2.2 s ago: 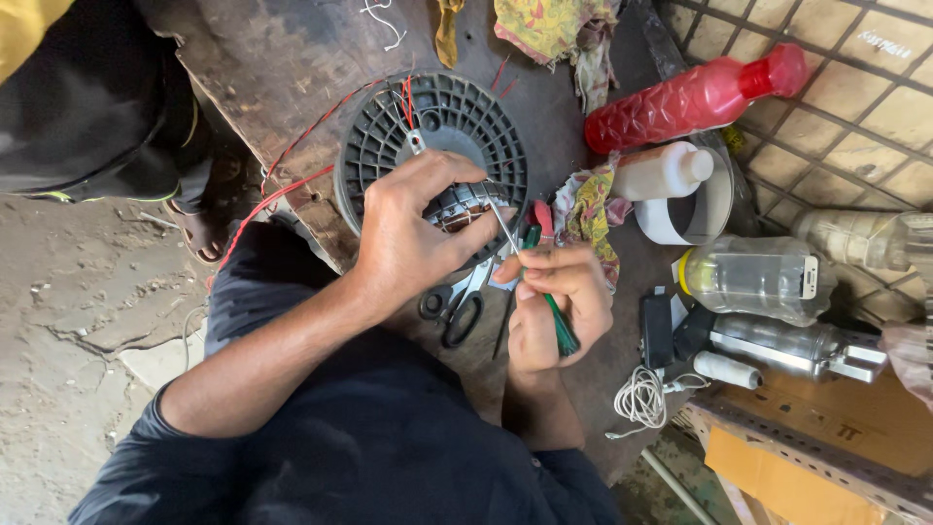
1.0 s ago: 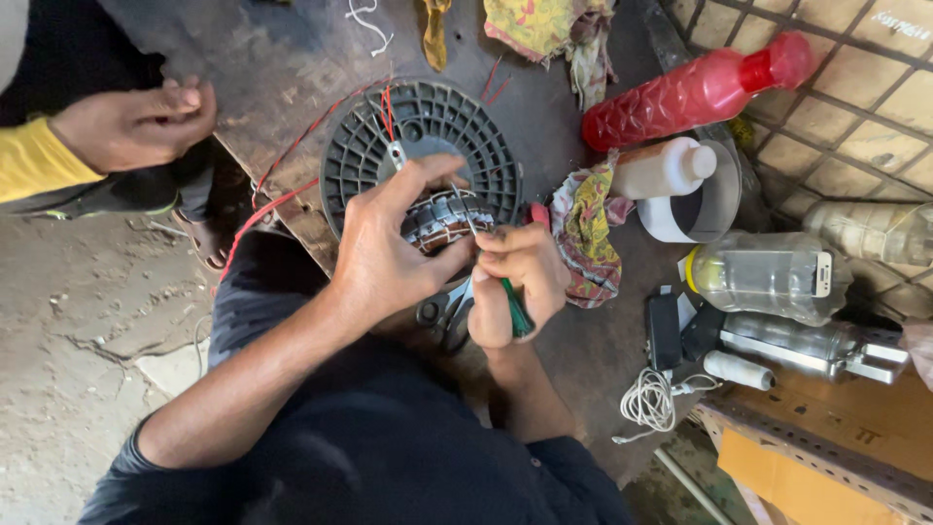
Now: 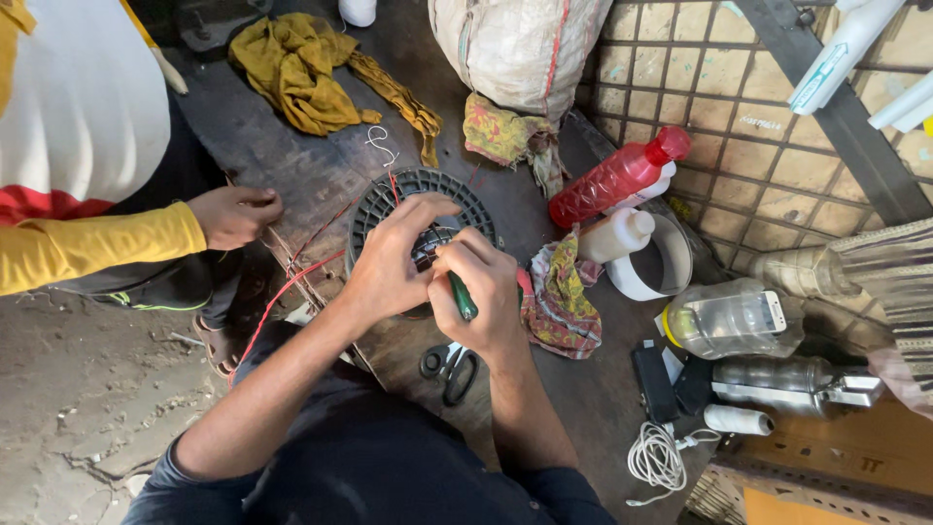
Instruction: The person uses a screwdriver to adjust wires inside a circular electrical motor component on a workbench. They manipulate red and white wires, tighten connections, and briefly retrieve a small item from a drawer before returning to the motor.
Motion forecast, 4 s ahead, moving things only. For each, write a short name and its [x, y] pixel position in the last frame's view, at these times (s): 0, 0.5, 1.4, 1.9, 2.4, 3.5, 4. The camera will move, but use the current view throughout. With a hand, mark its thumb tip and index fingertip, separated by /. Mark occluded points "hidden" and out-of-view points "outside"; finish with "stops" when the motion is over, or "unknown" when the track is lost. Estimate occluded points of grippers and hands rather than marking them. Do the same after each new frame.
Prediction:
copper-wound motor stator with red wires: [433, 245] [428, 246] [431, 223] [424, 215] [424, 211] [424, 225] [418, 249]
green-handled screwdriver: [455, 281] [498, 290] [467, 268] [454, 262] [461, 245] [454, 259] [441, 289]
left hand: [445, 266]/[450, 211] [441, 238]/[436, 213] [452, 222]/[436, 196] [448, 214]/[431, 189] [446, 212]/[431, 187] [436, 234]/[426, 199] [427, 257]/[416, 225]
right hand: [440, 274]/[439, 265] [490, 288]/[488, 282] [460, 275]/[461, 266] [451, 268]/[448, 257] [451, 247]/[452, 240] [443, 257]/[443, 251] [428, 287]/[426, 280]

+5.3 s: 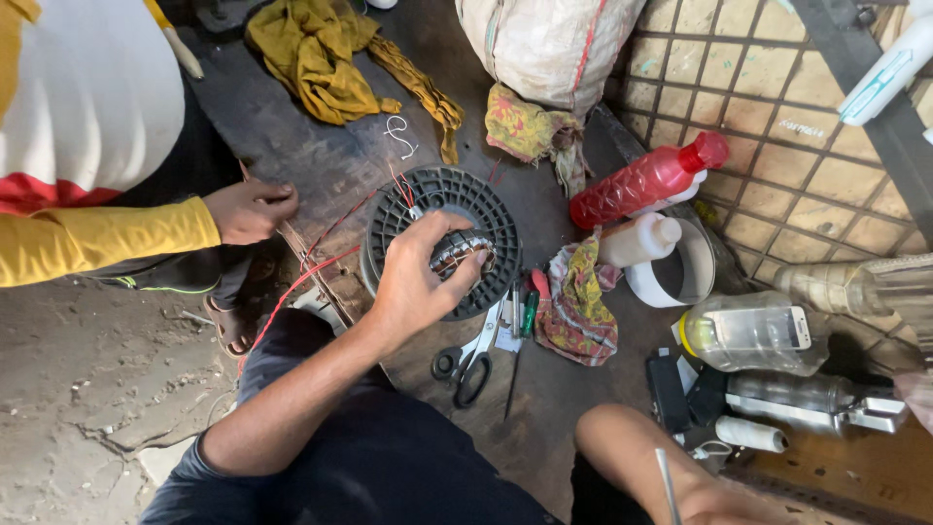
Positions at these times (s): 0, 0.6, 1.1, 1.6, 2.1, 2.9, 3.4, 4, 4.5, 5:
copper-wound motor stator with red wires: [459, 254] [461, 255] [463, 239] [459, 230] [463, 231] [453, 245] [455, 246] [468, 246] [460, 236] [464, 243]
green-handled screwdriver: [675, 513] [530, 292] [528, 279] [530, 266] [492, 267] [499, 277] [526, 290] [524, 291] [513, 259] [498, 287]
left hand: [477, 256]/[469, 232] [482, 258]/[468, 231] [485, 241]/[469, 217] [482, 231]/[465, 208] [475, 236]/[464, 207] [471, 248]/[467, 230] [478, 252]/[468, 235] [486, 256]/[470, 208] [478, 248]/[466, 204] [477, 252]/[473, 208]
right hand: [652, 490]/[689, 503] [526, 293]/[528, 286] [523, 280]/[525, 276] [536, 263]/[535, 256] [486, 265]/[484, 258] [490, 271]/[491, 270] [520, 289]/[523, 284] [518, 288]/[522, 288] [500, 263]/[504, 258] [490, 282]/[488, 278]

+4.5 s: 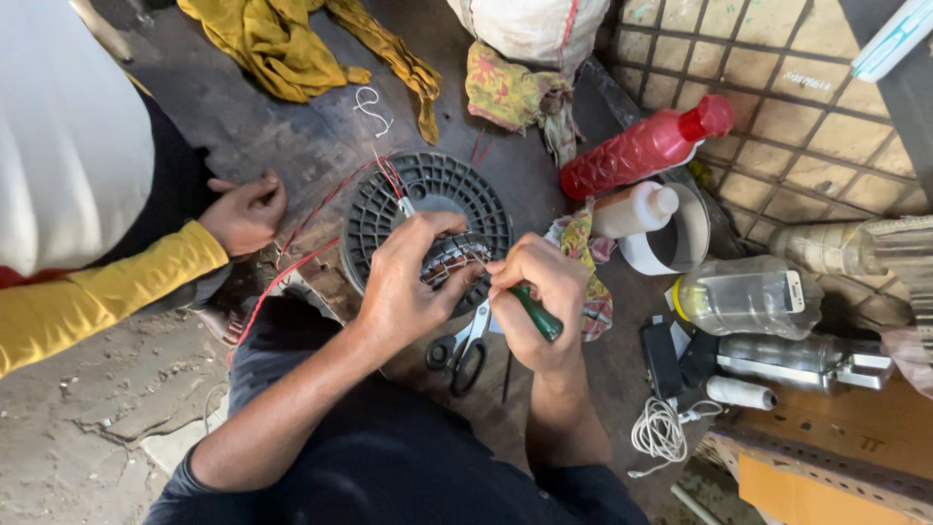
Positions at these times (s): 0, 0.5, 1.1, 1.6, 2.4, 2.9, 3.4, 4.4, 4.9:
copper-wound motor stator with red wires: [453, 260] [458, 268] [463, 272] [454, 281] [450, 309] [462, 314] [459, 308] [459, 320] [469, 307]
green-handled screwdriver: [515, 289] [499, 319] [519, 299] [487, 335] [492, 367] [531, 374] [521, 350] [504, 385] [537, 351]
left hand: [474, 269]/[458, 225] [473, 275]/[466, 231] [481, 278]/[471, 235] [464, 288]/[458, 244] [470, 313]/[460, 272] [487, 315]/[464, 283] [487, 305]/[464, 279] [473, 324]/[462, 294] [490, 312]/[473, 283]
right hand: [500, 293]/[505, 288] [490, 313]/[488, 309] [509, 303]/[513, 300] [476, 323]/[480, 321] [486, 368]/[489, 365] [527, 374]/[531, 373] [512, 349]/[517, 353] [494, 381]/[497, 380] [533, 354]/[536, 352]

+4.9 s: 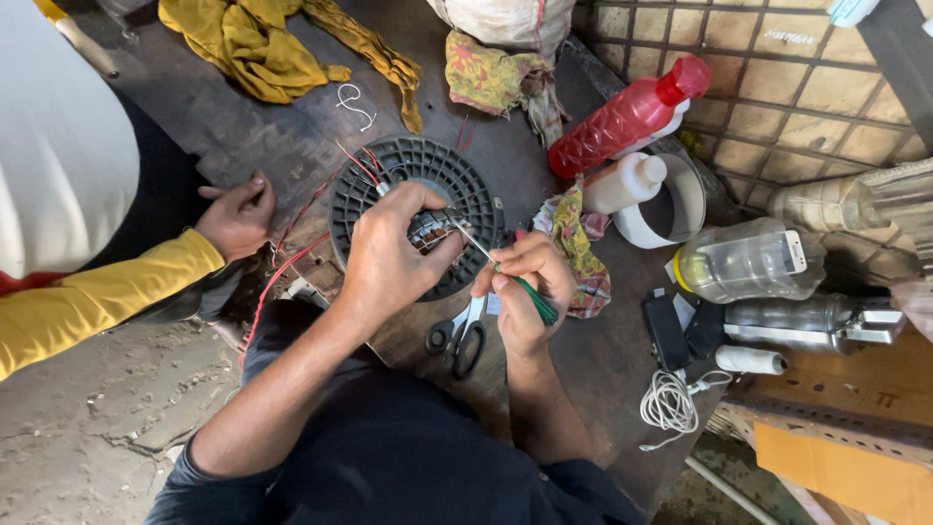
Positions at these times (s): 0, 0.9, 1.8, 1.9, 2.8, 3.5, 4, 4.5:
copper-wound motor stator with red wires: [436, 232] [429, 223] [426, 222] [426, 221] [441, 247] [440, 272] [444, 255] [439, 240]
green-handled screwdriver: [509, 273] [496, 273] [492, 247] [479, 259] [484, 284] [512, 313] [521, 294] [521, 272]
left hand: [458, 236]/[437, 207] [459, 222]/[430, 203] [447, 225]/[426, 198] [448, 224]/[422, 198] [453, 254]/[446, 218] [465, 267]/[440, 246] [474, 255]/[451, 226] [472, 241]/[449, 217]
right hand: [505, 278]/[507, 273] [487, 273]/[491, 274] [486, 241]/[485, 244] [471, 253]/[470, 255] [466, 279]/[472, 275] [507, 315]/[508, 317] [515, 295]/[520, 294] [521, 272]/[523, 270]

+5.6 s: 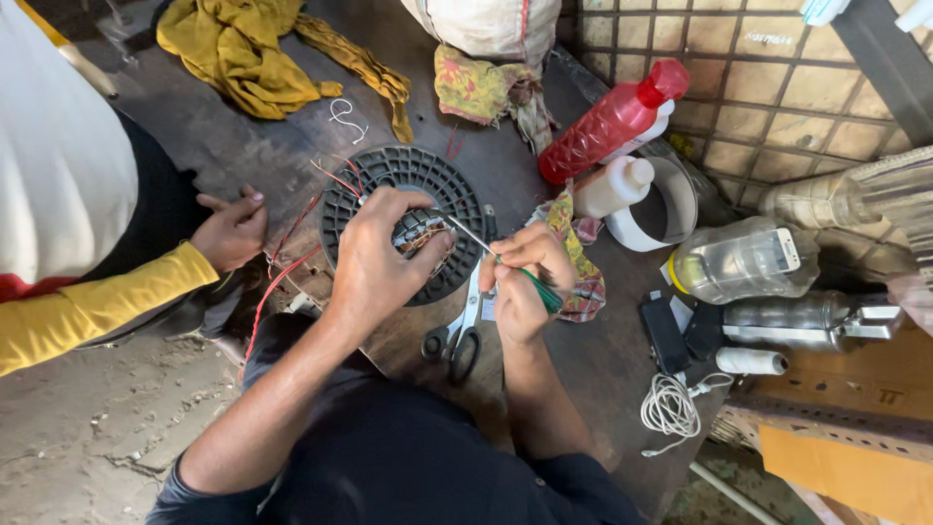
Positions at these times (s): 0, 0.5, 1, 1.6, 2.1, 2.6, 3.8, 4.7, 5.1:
green-handled screwdriver: [510, 265] [475, 282] [483, 263] [467, 250] [449, 268] [457, 257] [441, 291] [481, 277] [468, 265]
left hand: [448, 236]/[427, 205] [453, 234]/[431, 212] [437, 225]/[420, 201] [434, 235]/[412, 199] [417, 229]/[411, 193] [423, 235]/[407, 202] [430, 243]/[403, 219] [430, 248]/[408, 218] [425, 232]/[399, 201]
right hand: [507, 268]/[507, 264] [472, 284]/[476, 283] [479, 257]/[480, 255] [455, 249]/[457, 245] [439, 263]/[443, 258] [448, 259]/[450, 253] [429, 283]/[432, 280] [479, 281]/[478, 276] [465, 264]/[465, 266]

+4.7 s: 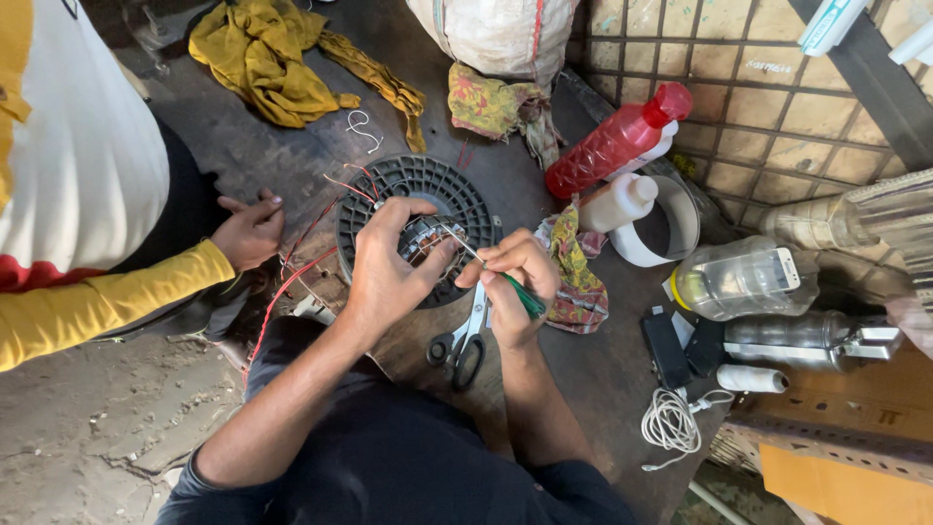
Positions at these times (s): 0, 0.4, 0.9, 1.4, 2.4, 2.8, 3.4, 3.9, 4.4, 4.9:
copper-wound motor stator with red wires: [430, 241] [426, 225] [421, 218] [419, 228] [425, 243] [432, 253] [443, 258] [451, 246] [447, 239] [444, 240]
green-handled screwdriver: [496, 271] [484, 259] [491, 227] [481, 245] [514, 289] [524, 307] [541, 303] [516, 284] [513, 274] [516, 232]
left hand: [449, 242]/[430, 213] [444, 228]/[421, 197] [445, 221]/[417, 194] [440, 235]/[416, 209] [453, 247]/[424, 223] [462, 257]/[431, 227] [471, 257]/[446, 228] [476, 243]/[456, 224] [474, 237]/[449, 222] [473, 244]/[446, 224]
right hand: [494, 275]/[493, 270] [481, 258]/[481, 260] [487, 221]/[485, 222] [464, 242]/[472, 239] [515, 293]/[514, 291] [525, 311]/[527, 307] [536, 304]/[541, 301] [510, 284]/[512, 283] [511, 274]/[511, 274] [510, 239]/[515, 239]

